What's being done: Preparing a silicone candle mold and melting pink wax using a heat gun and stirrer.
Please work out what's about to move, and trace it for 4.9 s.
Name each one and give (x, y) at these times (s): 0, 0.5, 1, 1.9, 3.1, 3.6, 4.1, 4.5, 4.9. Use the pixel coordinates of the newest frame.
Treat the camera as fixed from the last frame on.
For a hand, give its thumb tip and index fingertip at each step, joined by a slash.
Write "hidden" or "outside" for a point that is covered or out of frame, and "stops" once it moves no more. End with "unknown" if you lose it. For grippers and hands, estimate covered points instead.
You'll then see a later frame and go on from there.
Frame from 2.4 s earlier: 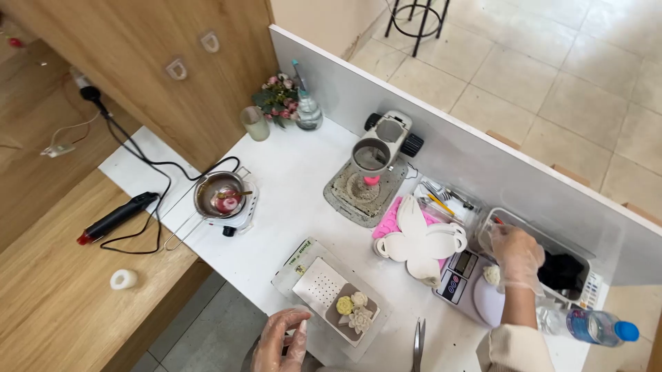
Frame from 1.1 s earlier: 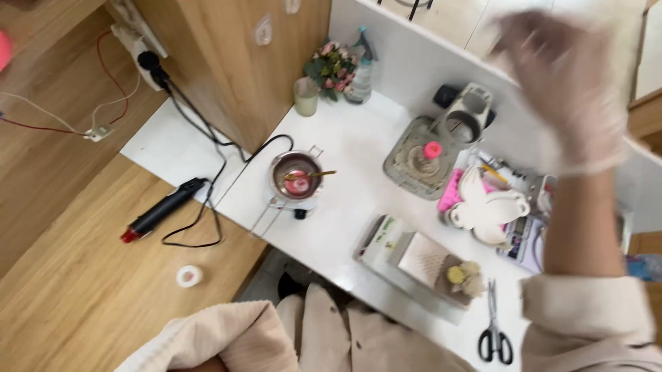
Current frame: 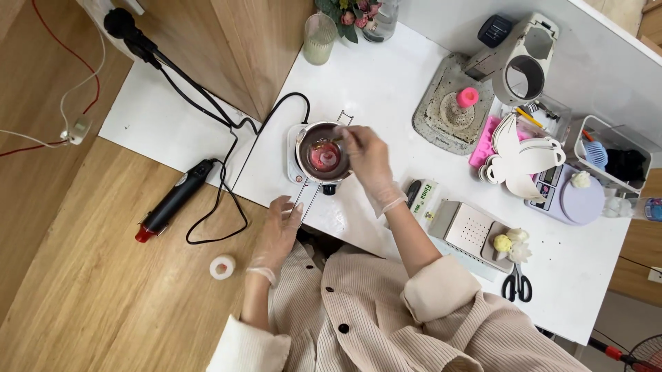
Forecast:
gold stirring spoon: (334, 144) (347, 150) (346, 142) (339, 142) (342, 133) (347, 135) (336, 146) (348, 143) (357, 136)
left hand: (299, 206)/(285, 196) (303, 194)/(316, 202) (301, 190)/(313, 200) stops
right hand: (346, 133)/(344, 130) (359, 136)/(353, 139) (359, 131)/(353, 134) (356, 130)/(351, 135) (354, 128)/(349, 132) (361, 125)/(359, 132) (346, 141)/(344, 139) (359, 136)/(357, 138) (368, 133)/(364, 137)

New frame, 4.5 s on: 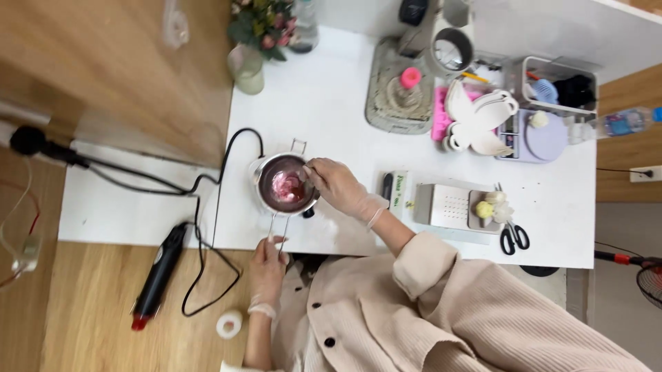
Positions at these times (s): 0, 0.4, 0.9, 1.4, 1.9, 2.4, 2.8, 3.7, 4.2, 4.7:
gold stirring spoon: (300, 178) (306, 168) (304, 171) (294, 171) (299, 186) (305, 182) (298, 190) (304, 199) (293, 196) (304, 180)
right hand: (308, 169)/(307, 171) (315, 164)/(313, 167) (310, 162)/(310, 165) (307, 163)/(308, 169) (309, 166)/(308, 173) (306, 169)/(307, 176) (304, 182)/(305, 179) (309, 202)/(307, 194) (302, 198)/(301, 194) (315, 178)/(313, 180)

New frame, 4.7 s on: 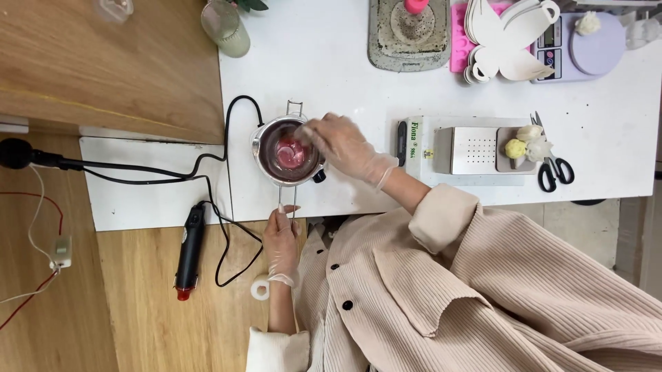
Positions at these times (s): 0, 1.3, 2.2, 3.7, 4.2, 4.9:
left hand: (282, 207)/(299, 211) (292, 213)/(308, 215) (274, 215)/(288, 223) (278, 199)/(295, 206) stops
right hand: (307, 134)/(306, 136) (307, 140)/(304, 135) (303, 154)/(296, 145) (297, 136)/(296, 131) (302, 139)/(306, 138) (292, 128)/(295, 132)

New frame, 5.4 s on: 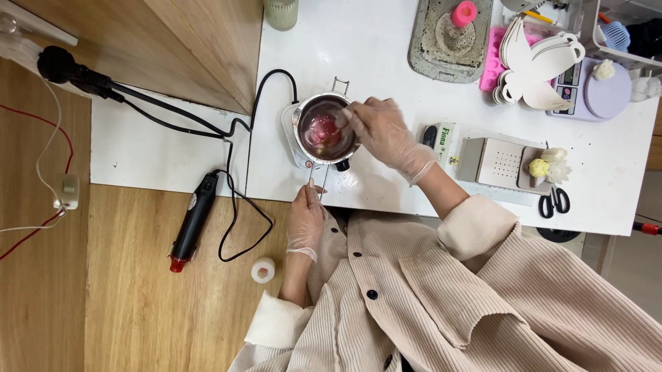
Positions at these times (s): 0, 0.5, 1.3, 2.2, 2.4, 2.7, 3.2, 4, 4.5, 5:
gold stirring spoon: (337, 126) (340, 126) (373, 116) (360, 100) (361, 109) (353, 108) (361, 108) (358, 104) (372, 100) (381, 102)
right hand: (347, 112)/(346, 120) (344, 108)/(343, 117) (351, 113)/(350, 125) (361, 107)/(358, 115) (360, 109)/(362, 120) (359, 105)/(358, 116) (359, 100)/(359, 114) (359, 101)/(357, 113) (362, 100)/(361, 114) (364, 109)/(361, 117)

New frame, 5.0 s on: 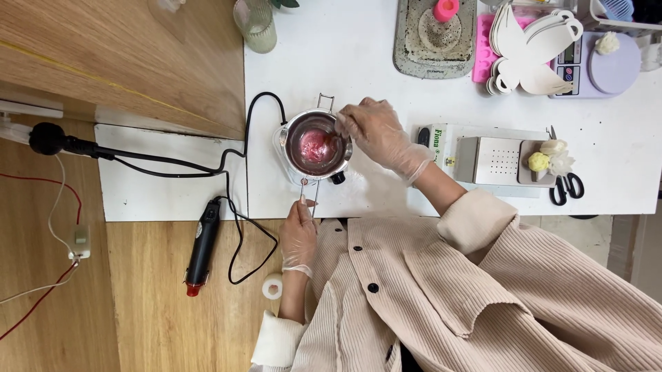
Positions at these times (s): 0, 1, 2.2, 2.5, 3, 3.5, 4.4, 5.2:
gold stirring spoon: (336, 131) (337, 134) (319, 154) (319, 156) (334, 142) (318, 141) stops
white silicone candle mold: (272, 287) (272, 287) (272, 287) (264, 293) (326, 229) (430, 164) (403, 142) (387, 143)
left hand: (304, 199)/(315, 209) (306, 202)/(318, 208) (288, 289)/(262, 317) (273, 296)/(255, 309) (357, 281)/(276, 273) (477, 205)/(442, 142) (454, 170)/(423, 110) (427, 170)/(392, 117)
right hand: (339, 124)/(339, 130) (342, 127)/(340, 130) (329, 138)/(331, 132) (332, 144)/(334, 136) (350, 134)/(350, 121) (410, 116)/(406, 89) (454, 176)/(485, 113) (438, 192)/(452, 133)

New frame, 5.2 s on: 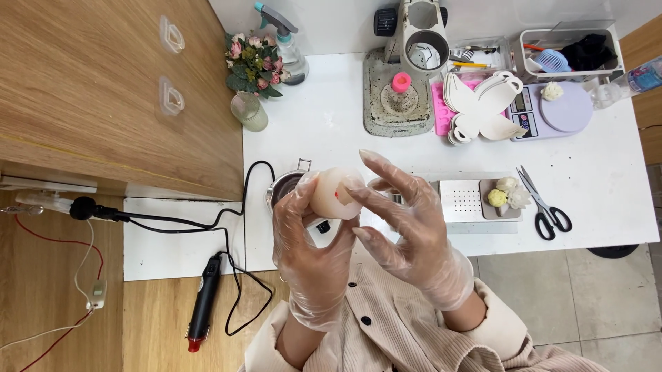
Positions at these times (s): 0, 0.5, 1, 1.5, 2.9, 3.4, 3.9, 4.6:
white silicone candle mold: (337, 193) (330, 187) (334, 187) (376, 192) (373, 199) (359, 206) (350, 195) (358, 218)
left hand: (355, 212)/(312, 178) (355, 201)/(311, 176) (354, 194)/(312, 173) (384, 206)/(350, 177) (376, 214)/(351, 174) (356, 214)/(339, 195) (356, 218)/(321, 167) (357, 232)/(342, 197)
right hand: (354, 229)/(355, 185) (351, 260)/(354, 208) (367, 272)/(363, 211) (398, 225)/(410, 173) (377, 226)/(399, 174) (362, 227)/(375, 176) (355, 225)/(369, 168) (368, 230)/(366, 186)

